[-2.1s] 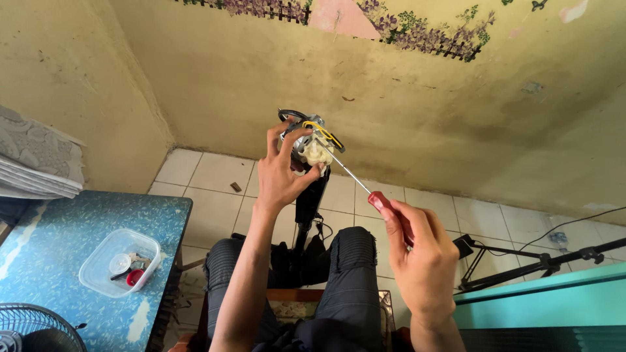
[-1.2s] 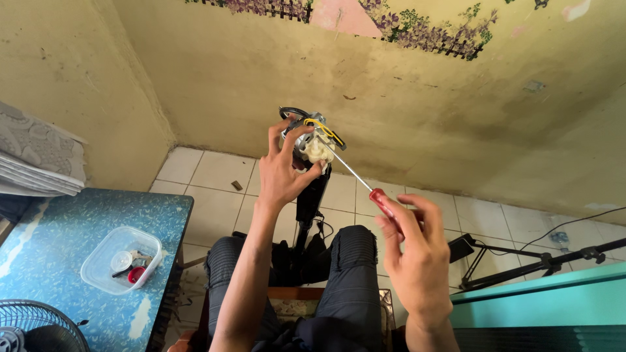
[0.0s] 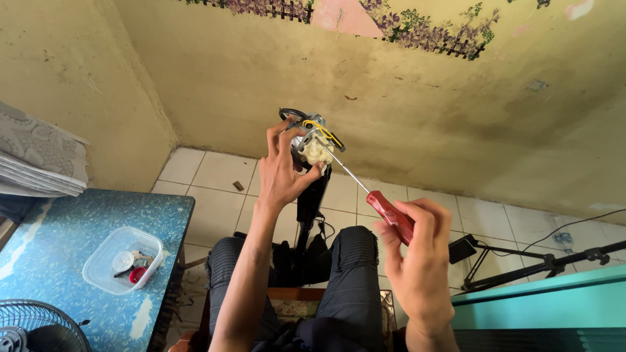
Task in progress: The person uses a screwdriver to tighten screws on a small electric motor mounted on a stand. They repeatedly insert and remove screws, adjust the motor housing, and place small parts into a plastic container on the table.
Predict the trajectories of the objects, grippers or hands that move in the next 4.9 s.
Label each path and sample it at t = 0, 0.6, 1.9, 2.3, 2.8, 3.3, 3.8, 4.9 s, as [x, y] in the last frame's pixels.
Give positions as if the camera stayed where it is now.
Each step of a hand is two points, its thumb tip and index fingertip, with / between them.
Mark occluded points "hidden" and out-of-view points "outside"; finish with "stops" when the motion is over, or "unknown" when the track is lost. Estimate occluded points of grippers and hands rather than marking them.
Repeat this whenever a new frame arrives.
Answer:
red-handled screwdriver: [368, 193] [369, 192] [367, 193] [365, 193] [371, 180] [371, 179] [376, 177] [376, 185]
left hand: [320, 164]/[301, 131] [321, 164]/[308, 131] [321, 162]/[314, 135] [323, 162]/[316, 133] [323, 156]/[314, 124] [330, 156]/[318, 127] stops
right hand: [380, 225]/[401, 205] [382, 220]/[396, 203] [375, 216]/[390, 204] [372, 223]/[392, 205] [380, 197]/[390, 184] [376, 195]/[383, 177] [381, 190]/[394, 179] [376, 196]/[390, 192]

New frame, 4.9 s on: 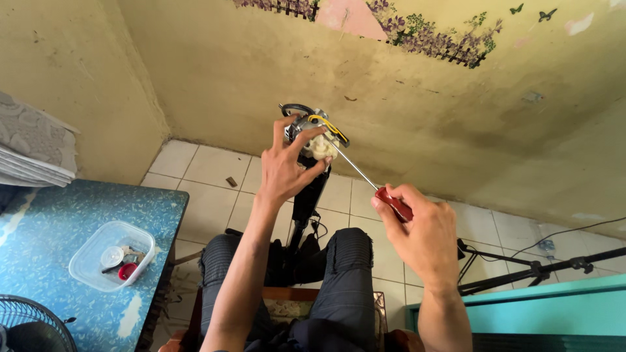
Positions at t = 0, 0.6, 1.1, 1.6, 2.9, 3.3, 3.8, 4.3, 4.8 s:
red-handled screwdriver: [376, 188] [330, 194] [202, 215] [86, 241] [114, 251] [116, 250] [113, 251] stops
silver fan motor with cream gearbox: [312, 134] [320, 137] [325, 119] stops
clear plastic container: [112, 255] [112, 255] [112, 255] [90, 257] [132, 231] [129, 228] [127, 229] [124, 230] [121, 229]
left hand: [327, 160]/[320, 130] [317, 172]/[306, 135] [197, 204]/[206, 184] [89, 241]/[111, 232] [120, 245]/[105, 246] [119, 250]/[110, 249] stops
right hand: [375, 199]/[389, 195] [342, 217]/[348, 201] [224, 228]/[223, 215] [138, 244]/[138, 232] [174, 219]/[179, 219] [168, 219]/[170, 204] [175, 236]/[158, 245] [163, 211]/[145, 213] [166, 218]/[152, 220]

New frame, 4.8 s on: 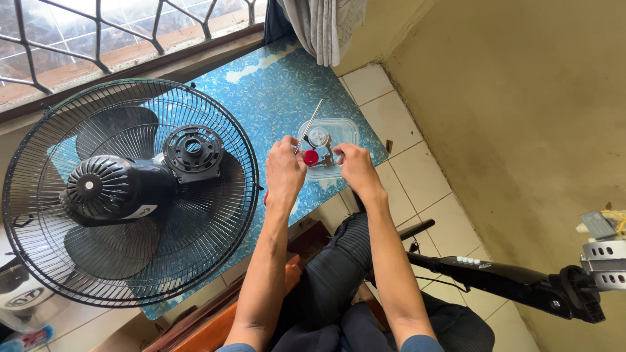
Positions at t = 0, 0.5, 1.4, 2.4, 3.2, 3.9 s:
red bottle cap: [310, 157] [310, 157] [314, 158] [313, 160] [316, 169] [316, 169]
right hand: [346, 158]/[335, 148] [341, 165]/[338, 152] [323, 169]/[314, 165] [317, 172]/[316, 165] [339, 165]/[333, 163] [328, 174]/[330, 178]

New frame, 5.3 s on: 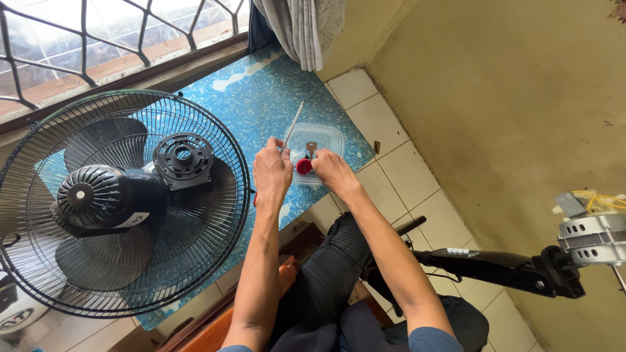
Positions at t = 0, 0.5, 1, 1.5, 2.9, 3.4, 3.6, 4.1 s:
red-handled screwdriver: [282, 150] [282, 150] [282, 150] [282, 150] [345, 168] [428, 206] [451, 220] [480, 235]
clear plastic container: [314, 153] [314, 151] [313, 151] [313, 150] [332, 154] stops
small metal screw: hidden hidden hidden hidden [371, 172] [454, 218] [477, 239] [514, 270]
left hand: [286, 149]/[280, 145] [286, 149]/[279, 145] [287, 149]/[279, 144] [286, 149]/[279, 144] [366, 170]/[367, 160] [450, 213]/[448, 210] [469, 231]/[466, 230] [505, 248]/[506, 240]
right hand: [322, 166]/[320, 169] [322, 163]/[320, 164] [319, 164]/[319, 165] [318, 161]/[320, 164] [370, 178]/[371, 177] [453, 224]/[454, 221] [484, 246]/[486, 239] [519, 277]/[520, 266]

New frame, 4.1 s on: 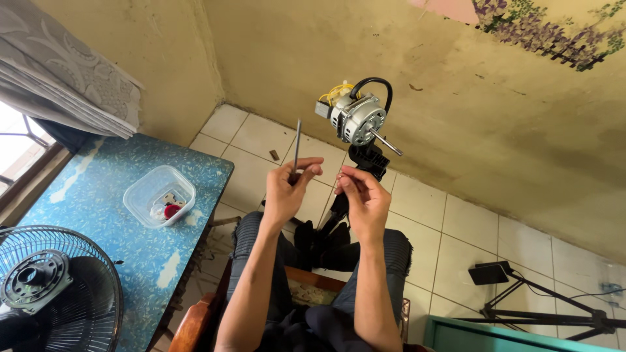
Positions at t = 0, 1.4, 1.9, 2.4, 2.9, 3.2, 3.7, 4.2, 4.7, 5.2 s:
red-handled screwdriver: [294, 170] [282, 153] [288, 147] [310, 158] [292, 160] [316, 158] [343, 155] [348, 159] [314, 160] [330, 160]
silver fan motor with cream gearbox: [355, 116] [347, 112] [350, 124] [353, 128] [355, 134] [369, 133] [372, 123] stops
small metal screw: [339, 176] hidden hidden hidden hidden hidden [379, 154] [382, 152] stops
left hand: [317, 167]/[319, 160] [310, 138]/[312, 138] [313, 133]/[317, 134] [338, 153]/[338, 147] [320, 150]/[325, 153] [344, 157]/[347, 155] [371, 152]/[372, 150] [376, 155]/[376, 147] [344, 150]/[343, 140] [358, 154]/[358, 144]
right hand: [344, 179]/[344, 169] [320, 119]/[359, 95] [330, 154]/[357, 102] [323, 167]/[373, 113] [341, 161]/[375, 118] [376, 165]/[417, 127] [383, 164]/[385, 158] [386, 156]/[384, 151] [383, 153]/[387, 149] [384, 150]/[387, 148]

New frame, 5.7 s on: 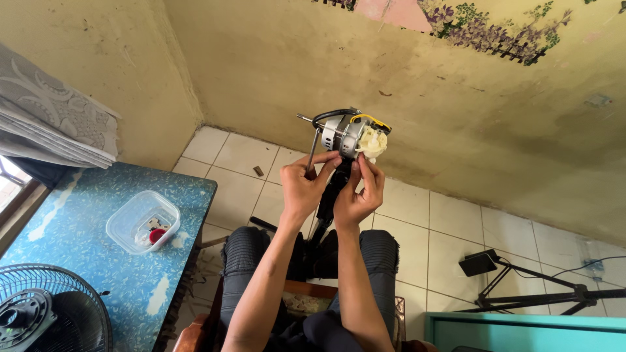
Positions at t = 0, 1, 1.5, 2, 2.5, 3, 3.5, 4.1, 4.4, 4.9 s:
red-handled screwdriver: [308, 169] [302, 168] [307, 169] [308, 170] [313, 165] [312, 181] [328, 171] [346, 170] [391, 194] [407, 199]
left hand: [336, 160]/[334, 151] [333, 161]/[331, 153] [339, 166]/[340, 158] [337, 165]/[341, 156] [328, 156]/[317, 127] [244, 110]/[240, 84] [299, 137]/[310, 153] [343, 156]/[319, 145] [339, 153]/[314, 150] [336, 148]/[315, 150]
right hand: [356, 165]/[361, 155] [349, 170]/[357, 163] [318, 202]/[334, 180] [320, 208]/[330, 197] [322, 202]/[328, 189] [328, 202]/[332, 191] [344, 190]/[351, 176] [363, 190]/[371, 179] [410, 214]/[420, 201] [424, 221]/[438, 208]

